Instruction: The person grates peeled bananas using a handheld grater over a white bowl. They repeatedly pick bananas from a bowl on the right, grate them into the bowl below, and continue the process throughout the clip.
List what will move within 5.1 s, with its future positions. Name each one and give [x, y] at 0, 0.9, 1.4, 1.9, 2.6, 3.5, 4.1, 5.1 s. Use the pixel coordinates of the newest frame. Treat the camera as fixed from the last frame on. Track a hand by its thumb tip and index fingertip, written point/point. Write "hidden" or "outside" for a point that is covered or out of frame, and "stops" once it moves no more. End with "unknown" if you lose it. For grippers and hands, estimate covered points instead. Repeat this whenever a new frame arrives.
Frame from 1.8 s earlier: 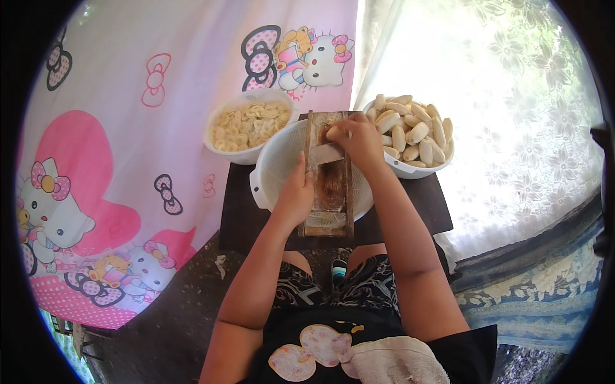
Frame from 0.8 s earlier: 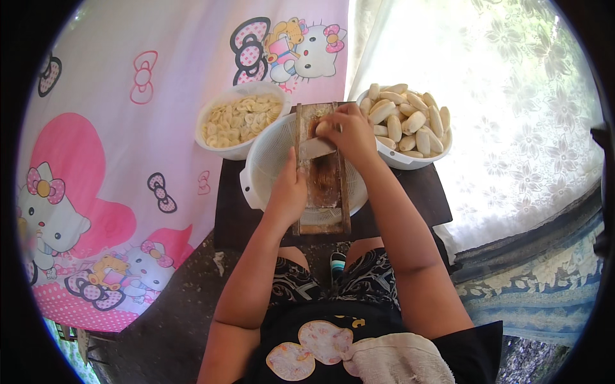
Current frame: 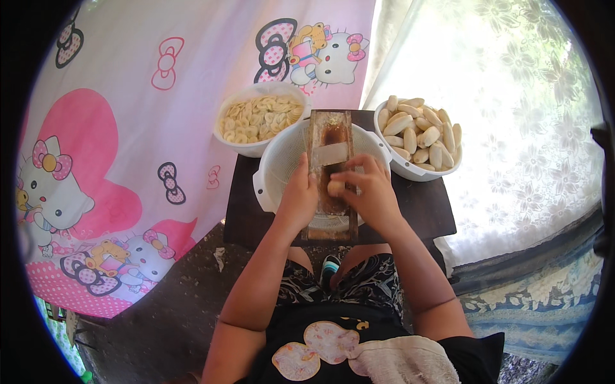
short peeled banana piece: [335, 187] [337, 161] [342, 170] [339, 178] [338, 179] [338, 178] [341, 138] [340, 148]
round banana slice: hidden hidden [345, 168] [305, 156] [347, 136] stops
left hand: [312, 172]/[301, 153] [312, 173]/[300, 153] [322, 177]/[316, 165] [289, 156]/[282, 157] [323, 127]/[318, 122] [309, 149]/[301, 132] [312, 158]/[304, 142] [313, 159]/[307, 144]
right hand: [337, 191]/[338, 179] [335, 165]/[338, 154] [340, 177]/[344, 162] [336, 183]/[340, 168] [337, 186]/[339, 170] [340, 184]/[342, 168] [337, 140]/[341, 134] [337, 150]/[342, 142]

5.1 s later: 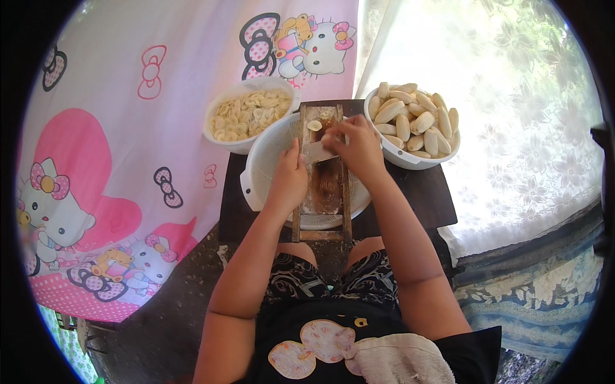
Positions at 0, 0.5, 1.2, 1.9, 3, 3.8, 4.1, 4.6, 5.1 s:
short peeled banana piece: [329, 141] [328, 133] [328, 133] [325, 179] [326, 139] [329, 148] [327, 163] [330, 140] [329, 144]
right hand: [326, 144]/[331, 135] [326, 133]/[333, 124] [326, 135]/[333, 125] [328, 182]/[330, 171] [325, 140]/[329, 131] [327, 148]/[330, 140] [327, 165]/[330, 155] [330, 141]/[333, 133] [329, 144]/[331, 136]

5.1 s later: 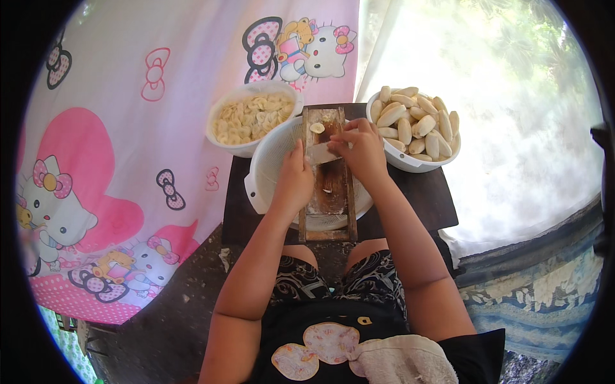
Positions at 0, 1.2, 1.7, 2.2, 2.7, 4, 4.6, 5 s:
short peeled banana piece: [332, 147] [372, 130] [398, 193] stops
whole peeled banana: [424, 126] [424, 126] [424, 126] [433, 115] [358, 168] [330, 115] [330, 127] [333, 121]
left hand: [306, 157]/[298, 141] [283, 138]/[280, 136] [304, 165]/[295, 147] [308, 171]/[292, 151] [311, 181]/[293, 160] [310, 178]/[299, 155] stops
right hand: [331, 147]/[334, 139] [370, 131]/[371, 127] [397, 191]/[397, 186] [428, 123]/[431, 106] [358, 179]/[362, 142] [328, 127]/[329, 105] [330, 136]/[330, 112] [333, 136]/[334, 114]

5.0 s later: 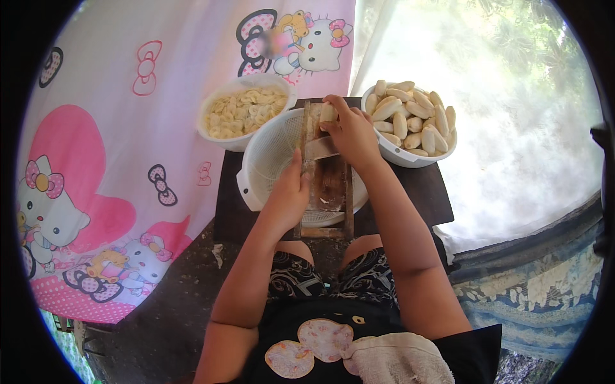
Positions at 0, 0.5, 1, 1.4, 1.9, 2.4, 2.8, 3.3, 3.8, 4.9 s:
whole peeled banana: [328, 115] [331, 114] [334, 113] [333, 127] [334, 130] [333, 123] [327, 157] [329, 148] [328, 149] [333, 117]
right hand: [327, 131]/[328, 108] [328, 129]/[328, 105] [334, 125]/[336, 100] [330, 137]/[333, 112] [333, 141]/[335, 115] [333, 138]/[333, 113] [329, 170]/[327, 144] [330, 158]/[330, 131] [331, 162]/[332, 135] [332, 132]/[330, 109]

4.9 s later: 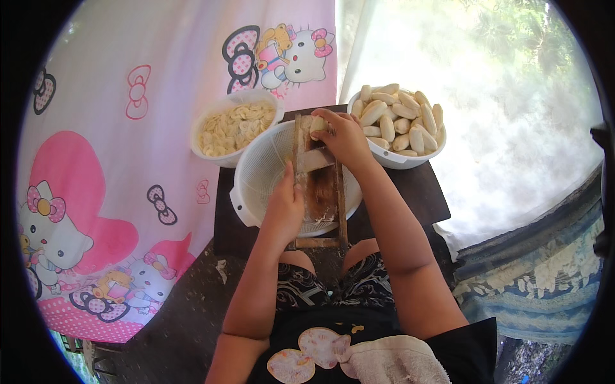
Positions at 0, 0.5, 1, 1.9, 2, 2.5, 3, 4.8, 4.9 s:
whole peeled banana: [319, 127] [321, 126] [324, 126] [320, 130] [319, 138] [320, 140] [320, 142] [322, 145] [325, 134]
right hand: [320, 141]/[317, 119] [322, 138]/[321, 117] [326, 140]/[322, 119] [329, 175]/[324, 156] [323, 157]/[319, 137] [322, 149]/[320, 130] [321, 151]/[319, 131] [325, 160]/[323, 140] [323, 141]/[323, 121]

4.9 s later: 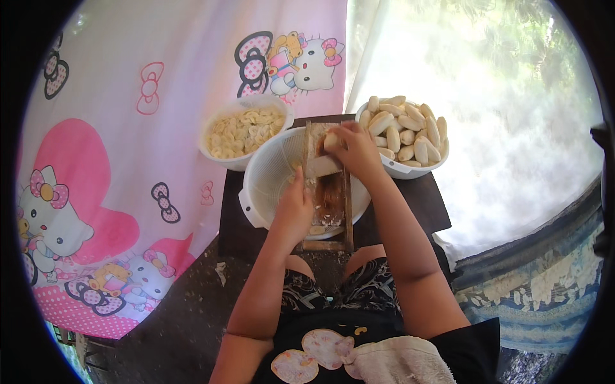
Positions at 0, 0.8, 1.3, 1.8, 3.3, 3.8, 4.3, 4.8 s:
whole peeled banana: [332, 142] [327, 178] [327, 175] [328, 176] [329, 150] [330, 148] [333, 171] [332, 151]
right hand: [331, 149]/[331, 130] [331, 185]/[328, 165] [330, 184]/[326, 165] [331, 188]/[328, 168] [327, 161]/[325, 145] [328, 157]/[329, 144] [333, 178]/[332, 161] [331, 161]/[329, 146]

